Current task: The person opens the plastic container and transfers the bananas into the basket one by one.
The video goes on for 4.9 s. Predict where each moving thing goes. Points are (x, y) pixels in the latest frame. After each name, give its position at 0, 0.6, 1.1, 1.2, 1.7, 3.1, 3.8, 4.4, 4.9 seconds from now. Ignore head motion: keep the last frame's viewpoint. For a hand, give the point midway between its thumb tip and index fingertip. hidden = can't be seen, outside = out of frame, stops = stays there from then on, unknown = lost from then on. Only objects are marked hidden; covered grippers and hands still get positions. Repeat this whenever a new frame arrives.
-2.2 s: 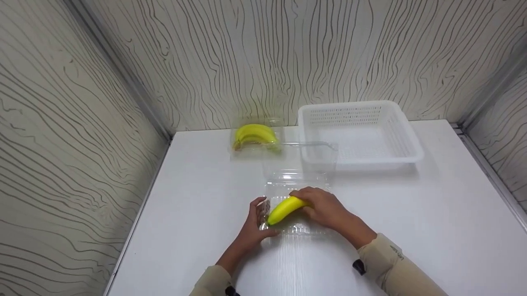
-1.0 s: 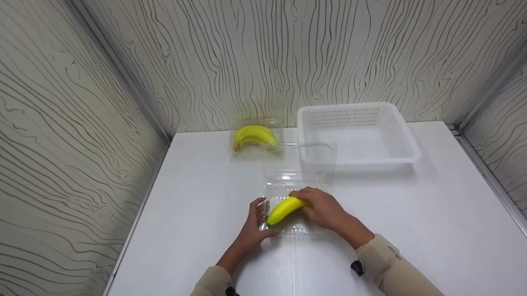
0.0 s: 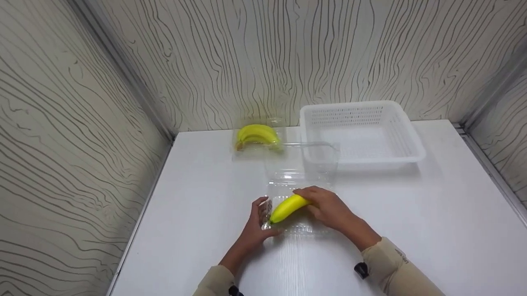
yellow banana bunch: (293, 204) (301, 194) (311, 188) (313, 186) (327, 181) (359, 164) (366, 156) (367, 152) (371, 145)
right hand: (305, 206) (312, 198) (323, 192) (325, 190) (339, 186) (370, 166) (378, 156) (379, 154) (385, 146)

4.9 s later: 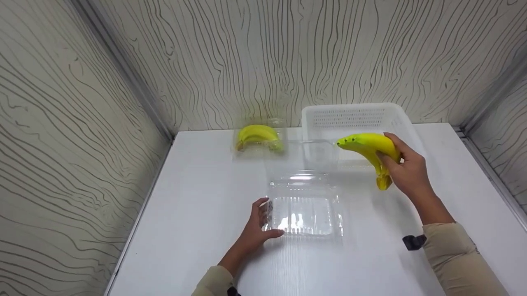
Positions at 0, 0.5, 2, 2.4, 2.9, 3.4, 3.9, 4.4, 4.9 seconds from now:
yellow banana bunch: (373, 147) (372, 130) (371, 133) (370, 132) (369, 131) (367, 130) (375, 130) (375, 131) (379, 134)
right hand: (387, 148) (386, 132) (397, 141) (391, 141) (392, 141) (388, 143) (396, 146) (394, 138) (368, 172)

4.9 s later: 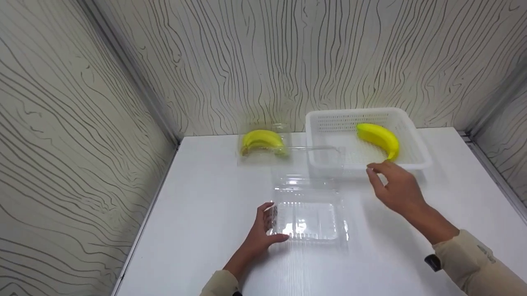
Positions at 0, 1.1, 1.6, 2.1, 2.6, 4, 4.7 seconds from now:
clear plastic clamshell container: (307, 213) (306, 211) (299, 210) (284, 207) (270, 204) (229, 200) (217, 200)
left hand: (287, 225) (286, 225) (280, 227) (266, 226) (255, 223) (210, 221) (197, 222)
right hand: (373, 176) (338, 227) (333, 226) (317, 221) (304, 215) (258, 211) (246, 211)

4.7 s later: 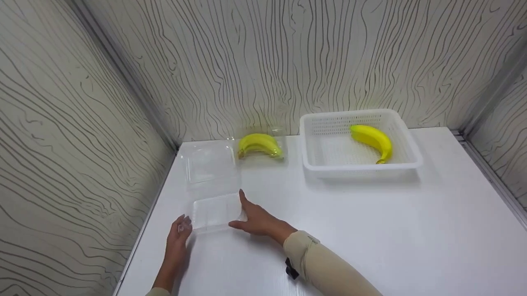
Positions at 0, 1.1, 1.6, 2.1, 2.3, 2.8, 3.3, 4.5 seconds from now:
clear plastic clamshell container: (213, 203) (204, 197) (205, 187) (203, 180) (199, 174) stops
left hand: (194, 225) (180, 224) (181, 214) (183, 204) (189, 203) (194, 203) (215, 212) (250, 220)
right hand: (242, 213) (232, 208) (234, 199) (231, 198) (229, 198) (235, 197) (268, 213) (317, 218)

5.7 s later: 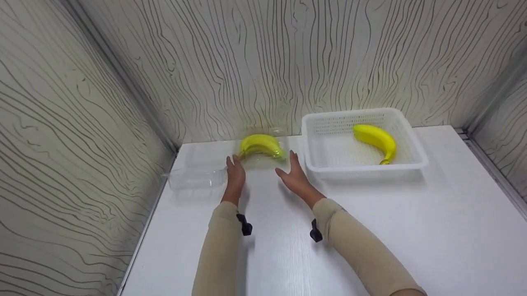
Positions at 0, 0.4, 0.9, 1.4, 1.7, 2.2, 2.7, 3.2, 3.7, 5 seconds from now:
yellow banana bunch: (262, 143) (262, 143) (263, 146) (270, 164) (274, 179) (282, 195) (282, 196) (288, 201) (299, 209) (296, 207)
clear plastic clamshell container: (263, 148) (263, 148) (264, 151) (271, 169) (275, 184) (282, 202) (283, 203) (289, 209) (302, 219) (301, 218)
left hand: (238, 163) (242, 163) (244, 167) (250, 189) (257, 211) (260, 229) (265, 219) (271, 224) (279, 231) (279, 232)
right hand: (291, 166) (292, 163) (291, 169) (299, 194) (307, 214) (319, 233) (314, 214) (322, 221) (334, 232) (305, 230)

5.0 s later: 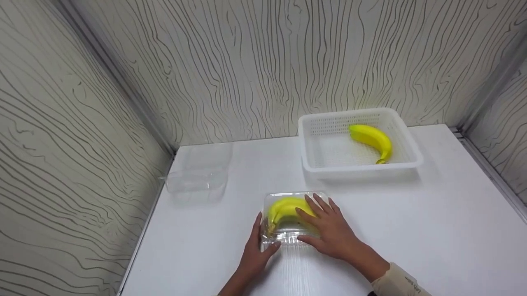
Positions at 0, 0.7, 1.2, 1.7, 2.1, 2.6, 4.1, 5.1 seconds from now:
right hand: (303, 230) (303, 230) (303, 229) (303, 229) (303, 228) (303, 228) (303, 228) (315, 230)

